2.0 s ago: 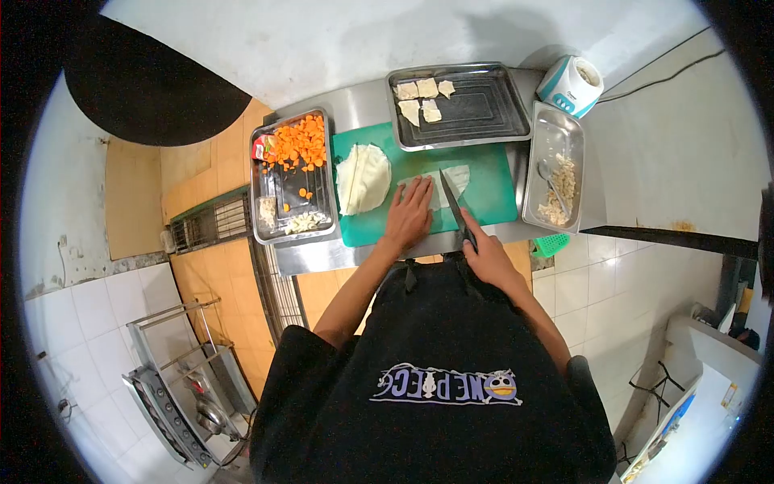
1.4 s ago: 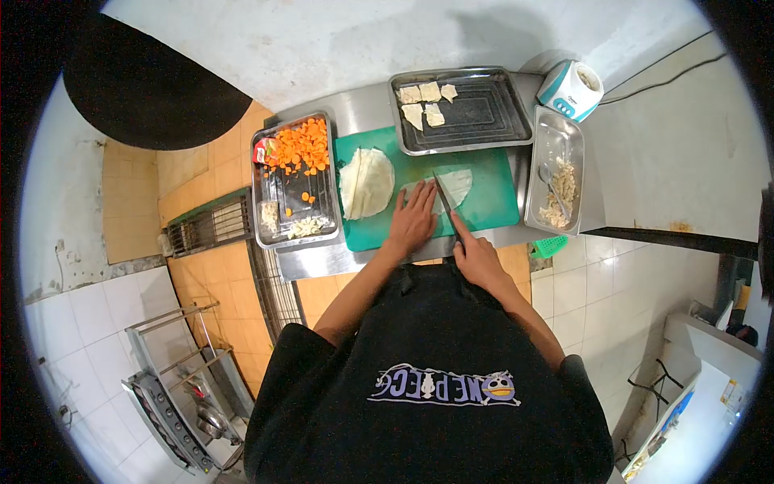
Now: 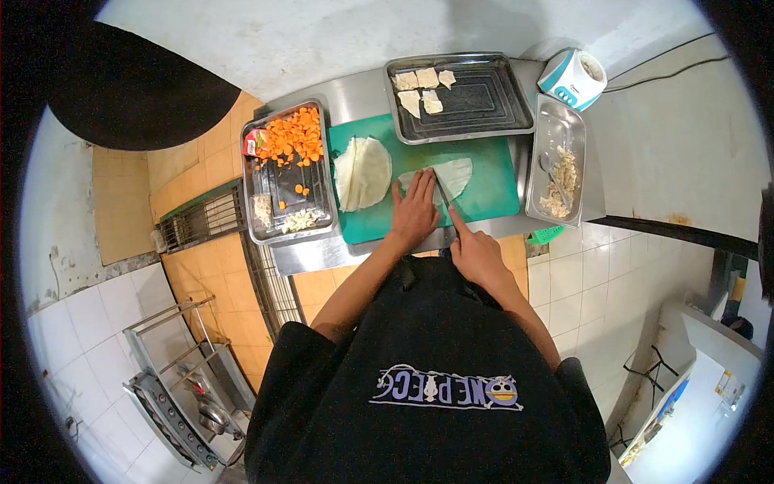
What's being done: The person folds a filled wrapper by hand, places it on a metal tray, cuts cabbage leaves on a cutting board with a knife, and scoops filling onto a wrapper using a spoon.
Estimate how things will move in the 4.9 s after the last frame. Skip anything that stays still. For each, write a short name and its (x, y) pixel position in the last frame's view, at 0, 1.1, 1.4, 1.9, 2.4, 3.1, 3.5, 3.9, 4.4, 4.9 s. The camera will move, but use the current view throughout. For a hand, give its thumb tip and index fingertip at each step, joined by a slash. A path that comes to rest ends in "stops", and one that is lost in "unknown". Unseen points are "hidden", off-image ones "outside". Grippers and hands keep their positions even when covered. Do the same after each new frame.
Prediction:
black-handled kitchen knife: (447, 204) (448, 207) (450, 210) (450, 210) (454, 216) (505, 212) (510, 198) (515, 183) (507, 174) (509, 175)
thin white wrapper piece: (411, 180) (411, 180) (411, 180) hidden hidden (427, 188) (424, 191) (423, 193) (403, 182) (401, 188)
left hand: (433, 209)/(430, 177) (433, 208)/(430, 176) (433, 209)/(431, 177) (432, 197)/(443, 178) (429, 199)/(441, 177) (425, 197)/(425, 173) (424, 193)/(417, 175) (426, 195)/(413, 187) (437, 199)/(433, 183) (457, 192)/(451, 189)
right hand: (456, 244)/(455, 209) (456, 243)/(454, 207) (459, 253)/(457, 218) (459, 245)/(456, 211) (462, 255)/(461, 221) (516, 240)/(507, 209) (524, 225)/(510, 195) (525, 210)/(513, 182) (511, 209)/(503, 177) (511, 206)/(502, 177)

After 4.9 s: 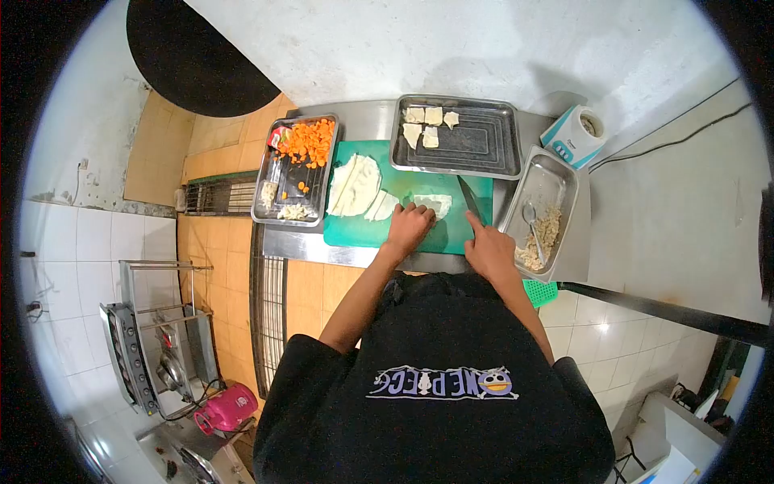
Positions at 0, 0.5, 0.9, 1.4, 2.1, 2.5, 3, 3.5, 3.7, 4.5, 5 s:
metal spoon: (533, 230) (533, 230) (533, 230) (533, 230) (533, 230) (533, 230) (533, 230) (533, 230) (531, 219) (536, 226) (546, 210)
thin white wrapper piece: (433, 206) (428, 215) (431, 216) (423, 211) (423, 215) stops
left hand: (431, 221)/(427, 217) (416, 237)/(416, 226) (424, 241)/(423, 207) (432, 247)/(426, 211) (412, 237)/(411, 221) (409, 228)/(407, 222) (415, 239)/(414, 230) (438, 248)/(438, 242) (437, 251)/(437, 245) (485, 262)/(487, 258) (521, 263)/(516, 222)
right hand: (473, 242)/(472, 214) (464, 236)/(464, 207) (455, 231)/(463, 214) (432, 246)/(429, 214) (439, 227)/(433, 206) (437, 220)/(440, 208) (493, 218)/(496, 214) (538, 235)/(544, 237) (535, 235)/(543, 234) (542, 252)/(547, 247) (548, 217)/(551, 217)

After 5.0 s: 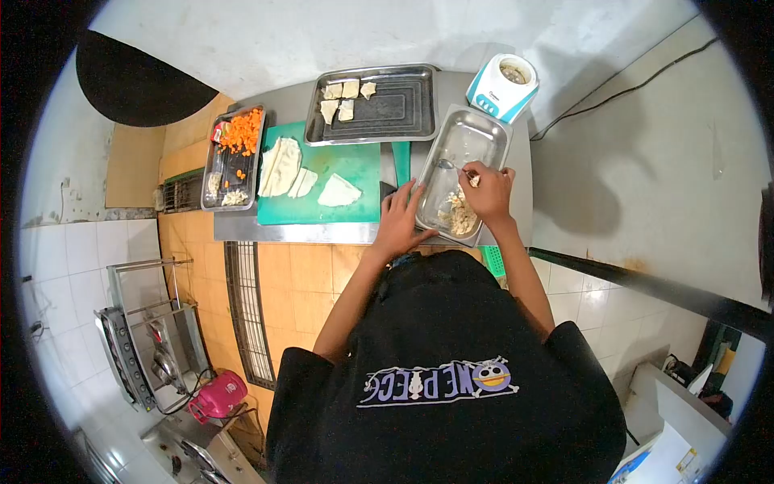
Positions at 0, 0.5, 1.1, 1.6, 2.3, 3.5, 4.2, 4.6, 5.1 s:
metal spoon: (457, 168) (466, 181) (453, 220) (450, 212) (451, 220) (437, 225) (436, 227) (454, 217) (448, 217)
left hand: (435, 227)/(423, 184) (445, 240)/(424, 180) (448, 240)/(420, 179) (446, 243)/(417, 178) stops
right hand: (461, 175)/(465, 175) (478, 190)/(476, 186) (464, 223)/(463, 221) (466, 197)/(457, 201) (466, 218)/(462, 218) (444, 222)/(439, 216) (443, 225)/(443, 221) (474, 214)/(468, 214) (463, 217)/(458, 217)

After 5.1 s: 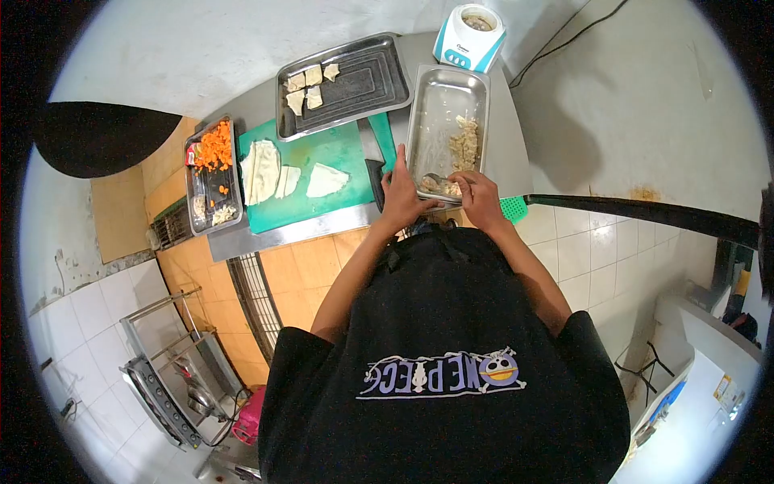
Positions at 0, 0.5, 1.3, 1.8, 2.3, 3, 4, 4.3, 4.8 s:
metal spoon: (443, 179) (439, 182) (417, 160) (351, 179) (344, 176) stops
left hand: (441, 206)/(398, 147) (442, 204)/(395, 147) (367, 181)/(328, 161) (318, 196)/(297, 179) (314, 206)/(301, 184) (326, 208)/(310, 173) (324, 198)/(314, 171) (318, 183)/(317, 167) (320, 184)/(320, 170)
right hand: (458, 176)/(453, 178) (453, 177)/(448, 181) (454, 150)/(438, 155) (373, 170)/(368, 171) (358, 195)/(354, 186) stops

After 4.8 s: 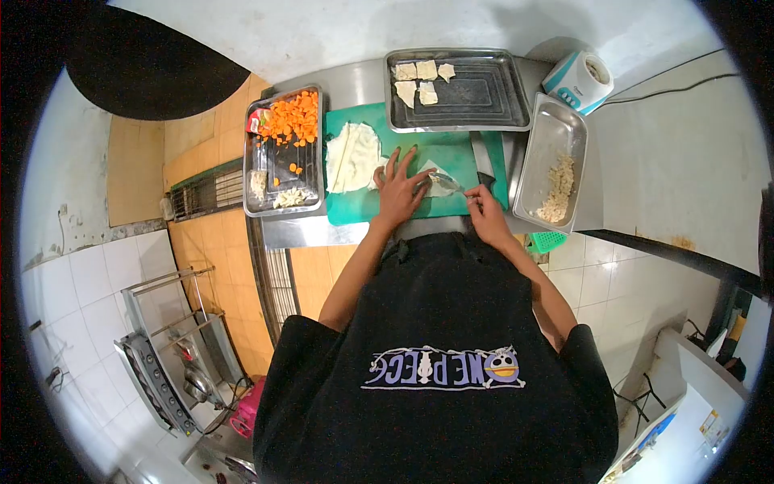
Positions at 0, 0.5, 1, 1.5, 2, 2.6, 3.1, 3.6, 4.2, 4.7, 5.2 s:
left hand: (428, 186)/(432, 171) (435, 191)/(431, 168) (434, 192)/(431, 167) (437, 190)/(432, 167) (436, 187)/(431, 166) (441, 184)/(430, 165) (440, 192)/(430, 165) (435, 206)/(419, 167) (433, 208)/(413, 173) unknown
right hand: (468, 201)/(468, 195) (466, 201)/(466, 194) (465, 200)/(465, 194) (463, 202)/(463, 194) (464, 202)/(464, 195) (473, 199)/(471, 194) (474, 203)/(464, 194) (466, 204)/(462, 195) (459, 202)/(454, 189) (452, 200)/(447, 191) (463, 202)/(457, 193)

